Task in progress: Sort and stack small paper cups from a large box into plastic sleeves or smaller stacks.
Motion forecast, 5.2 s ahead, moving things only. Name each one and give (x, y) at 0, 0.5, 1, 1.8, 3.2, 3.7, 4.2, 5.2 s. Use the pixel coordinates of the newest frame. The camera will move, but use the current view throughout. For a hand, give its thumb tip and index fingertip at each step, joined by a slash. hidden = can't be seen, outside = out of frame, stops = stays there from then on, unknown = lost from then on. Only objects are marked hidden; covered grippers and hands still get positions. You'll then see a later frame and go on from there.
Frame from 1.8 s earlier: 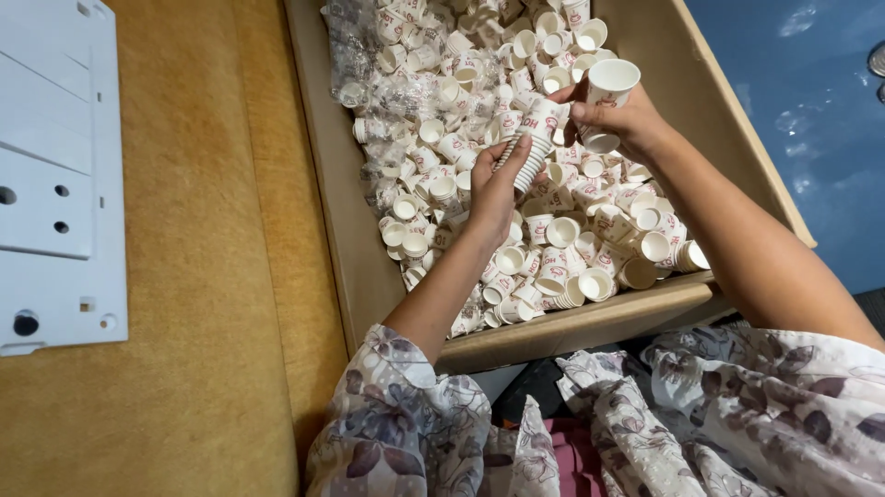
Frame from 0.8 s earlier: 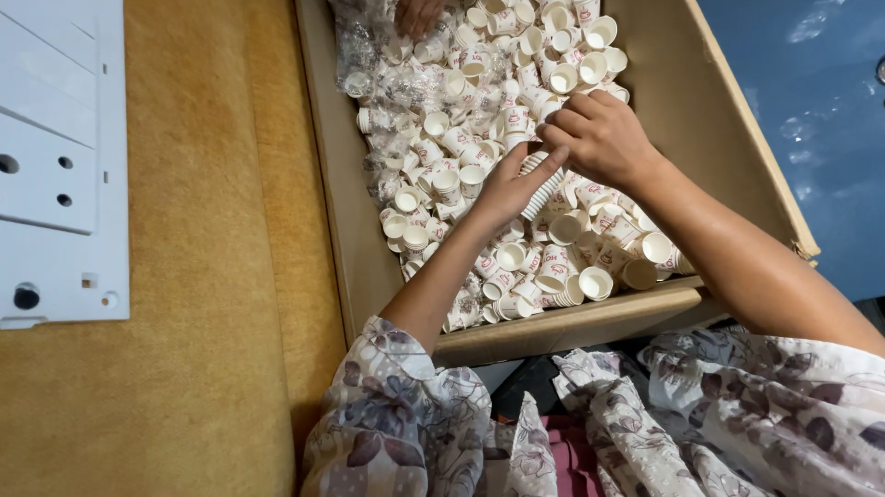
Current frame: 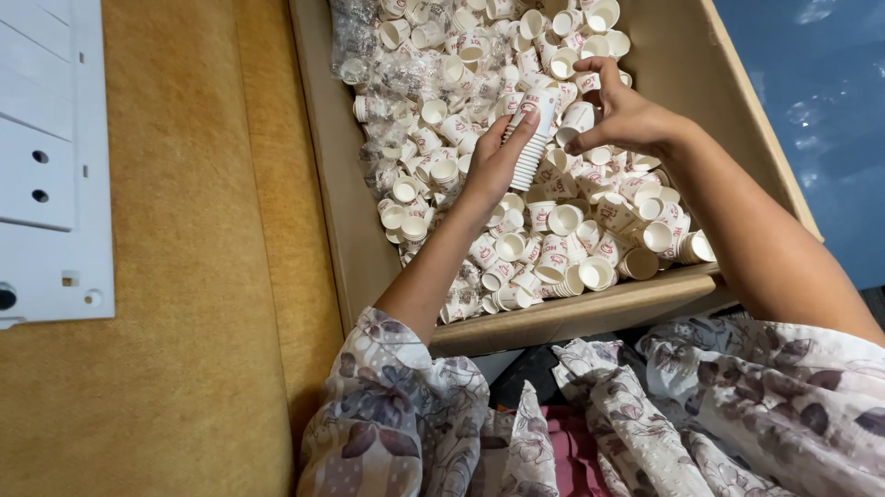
tall stack of paper cups: (530, 139) (551, 151) (563, 160) (569, 151) (589, 137) (586, 167) (590, 115) (591, 115)
white paper cup: (575, 124) (587, 96) hidden hidden hidden hidden hidden hidden
left hand: (531, 115)/(540, 122) (552, 133)/(551, 134) (571, 151)/(550, 156) (569, 136)/(555, 136) (583, 140)/(574, 96) (591, 139)/(586, 108) (578, 122)/(567, 77) (584, 129)/(572, 80)
right hand: (573, 142)/(573, 75) (592, 77)/(565, 104) (553, 68)/(552, 70) (578, 72)/(577, 66) (581, 157)/(576, 138) (614, 100)/(604, 80) (599, 167)/(596, 154) (612, 153)/(622, 132)

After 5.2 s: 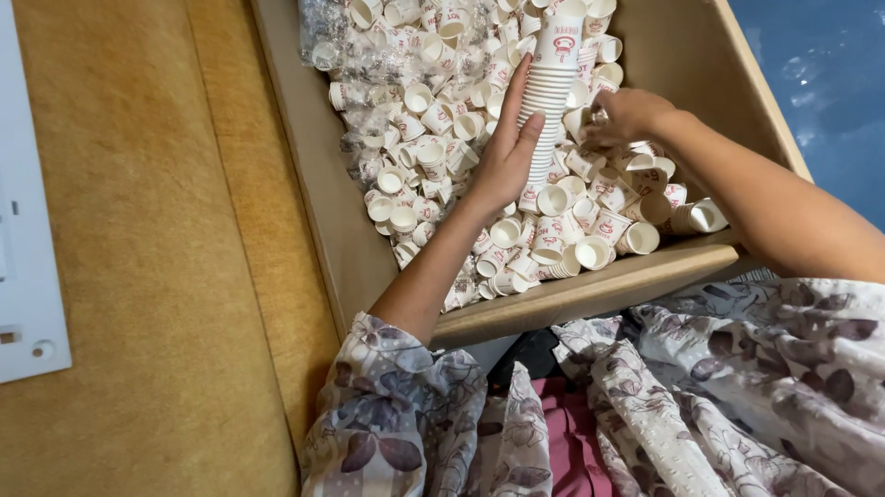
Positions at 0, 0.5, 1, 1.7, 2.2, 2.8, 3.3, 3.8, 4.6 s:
tall stack of paper cups: (548, 94) (580, 139) (562, 125) (548, 104) (566, 120) (540, 77) (756, 11) (864, 92) outside
left hand: (541, 109)/(525, 58) (563, 141)/(562, 87) (556, 133)/(534, 73) (544, 117)/(524, 59) (558, 132)/(551, 71) (542, 110)/(520, 71) (515, 93)/(483, 56) (406, 114)/(382, 91) (546, 29)/outside
right hand: (581, 127)/(590, 103) (603, 51)/(605, 36) (652, 20)/(613, 22) (551, 175)/(537, 156) (598, 46)/(613, 43) (581, 108)/(561, 49) (691, 91)/(698, 48) (805, 130)/(846, 108) outside

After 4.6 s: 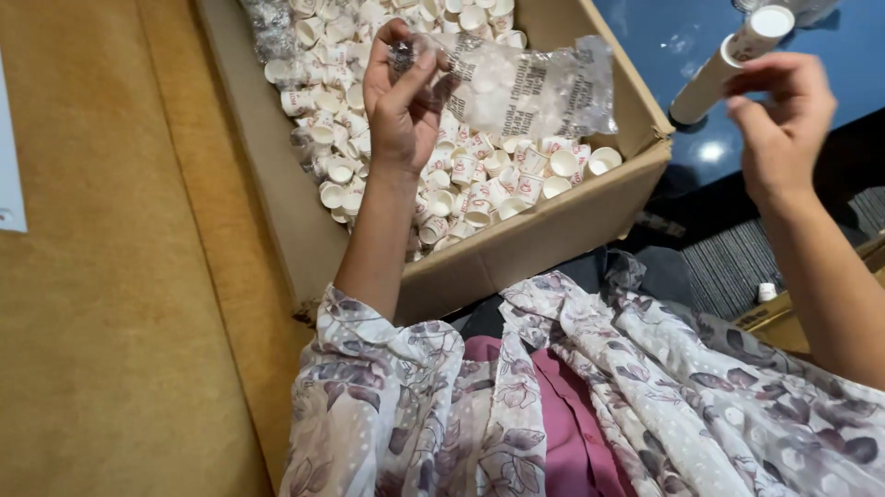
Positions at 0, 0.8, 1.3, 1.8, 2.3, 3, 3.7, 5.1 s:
tall stack of paper cups: (722, 69) (722, 69) (722, 69) (722, 69) (722, 69) (722, 69) (761, 59) (761, 256)
clear printed plastic sleeve: (514, 86) (617, 112) (649, 230) (712, 238) (692, 193) outside (766, 50) (757, 255)
left hand: (428, 56)/(411, 32) (581, 77)/(554, 26) (666, 168)/(661, 105) (681, 163)/(678, 143) (670, 130)/(671, 141) (731, 27)/(718, 40) (708, 89)/(698, 93) (778, 201)/(773, 196)
right hand: (743, 105)/(753, 79) (728, 124)/(701, 120) (682, 127)/(671, 119) (714, 119)/(703, 116) (774, 92)/(755, 98) (813, 45)/(801, 65) (752, 100)/(740, 96) outside/(860, 182)

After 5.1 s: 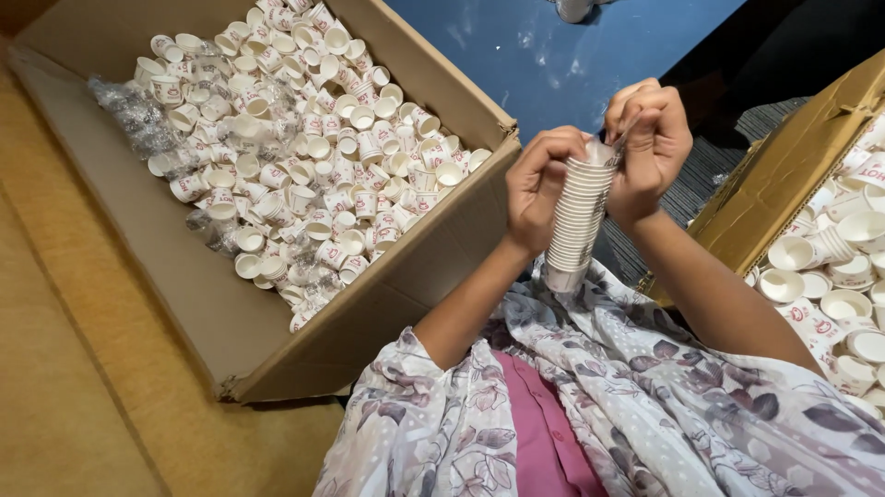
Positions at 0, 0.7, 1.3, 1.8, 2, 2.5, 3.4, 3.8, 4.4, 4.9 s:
tall stack of paper cups: (579, 214) (551, 235) (551, 233) (572, 254) (577, 235) (587, 100) (591, 28) stops
clear printed plastic sleeve: (579, 214) (553, 225) (558, 234) (575, 259) (581, 238) (592, 98) (591, 28) stops
few nested paper cups: hidden hidden hidden hidden hidden hidden hidden hidden (370, 194) (310, 166)
left hand: (572, 165)/(578, 160) (539, 147)/(557, 175) (536, 145)/(534, 131) (592, 179)/(575, 185) (559, 141)/(558, 171) (503, 116)/(524, 111) (309, 219)/(289, 208) (309, 211)/(266, 199) (349, 215)/(316, 199) (292, 194)/(281, 188)
right hand: (652, 113)/(630, 129) (634, 112)/(618, 124) (587, 142)/(599, 126) (588, 117)/(594, 110) (578, 116)/(576, 101) (550, 139)/(568, 108) (566, 71)/(616, 22) (401, 163)/(391, 144) (383, 215)/(370, 186) (315, 206)/(288, 156)

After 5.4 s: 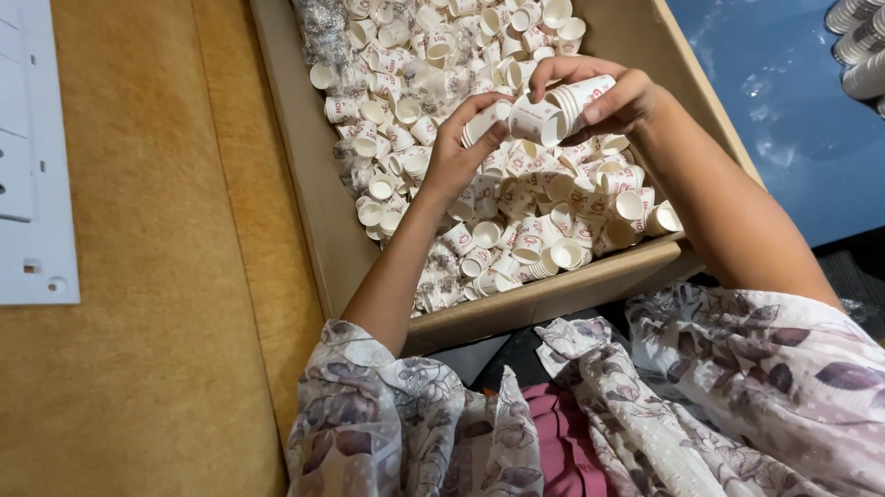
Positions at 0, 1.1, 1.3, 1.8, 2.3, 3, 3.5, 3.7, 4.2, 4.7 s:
short stack of paper cups: (484, 124) (516, 140) (509, 138) (507, 118) (502, 118) (508, 139) (510, 133) (501, 133) (501, 134) (484, 123)
white paper cup: hidden hidden hidden hidden (558, 102) (536, 96) hidden hidden hidden hidden
white paper cup: hidden hidden hidden hidden hidden hidden (559, 53) (529, 73) (499, 104) hidden
left hand: (501, 121)/(501, 98) (503, 126)/(515, 137) (510, 128)/(516, 135) (502, 112)/(508, 111) (498, 113)/(508, 114) (511, 126)/(517, 118) (515, 127)/(516, 128) (503, 121)/(509, 127) (491, 105)/(501, 120) (474, 96)/(486, 109)
right hand: (598, 116)/(543, 95) (507, 111)/(497, 110) (520, 79)/(490, 95) (549, 196)/(540, 175) (561, 140)/(548, 99) (557, 81)/(534, 76) (548, 54)/(535, 40) (522, 81)/(518, 45) (513, 102)/(500, 79) (509, 279)/(486, 274)

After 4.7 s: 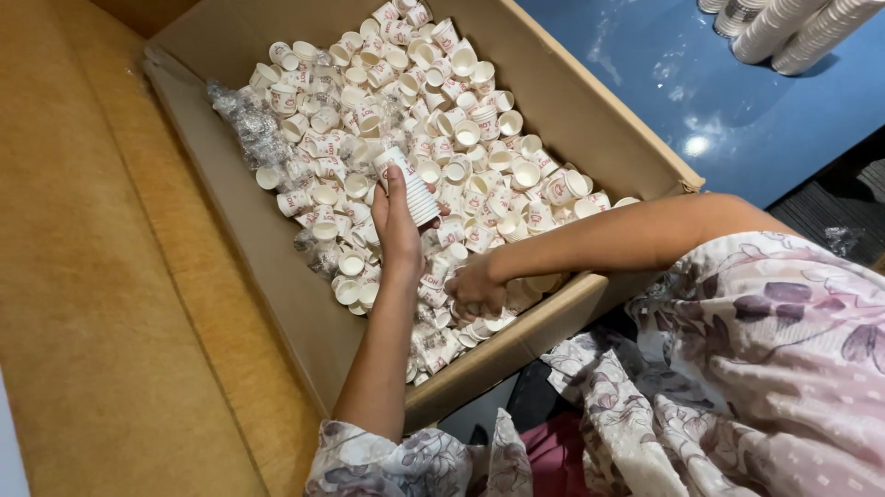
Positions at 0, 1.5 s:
short stack of paper cups: (409, 188) (422, 203)
left hand: (390, 169)/(408, 173) (406, 179)/(417, 171)
right hand: (489, 318)/(467, 320) (452, 163)/(446, 169)

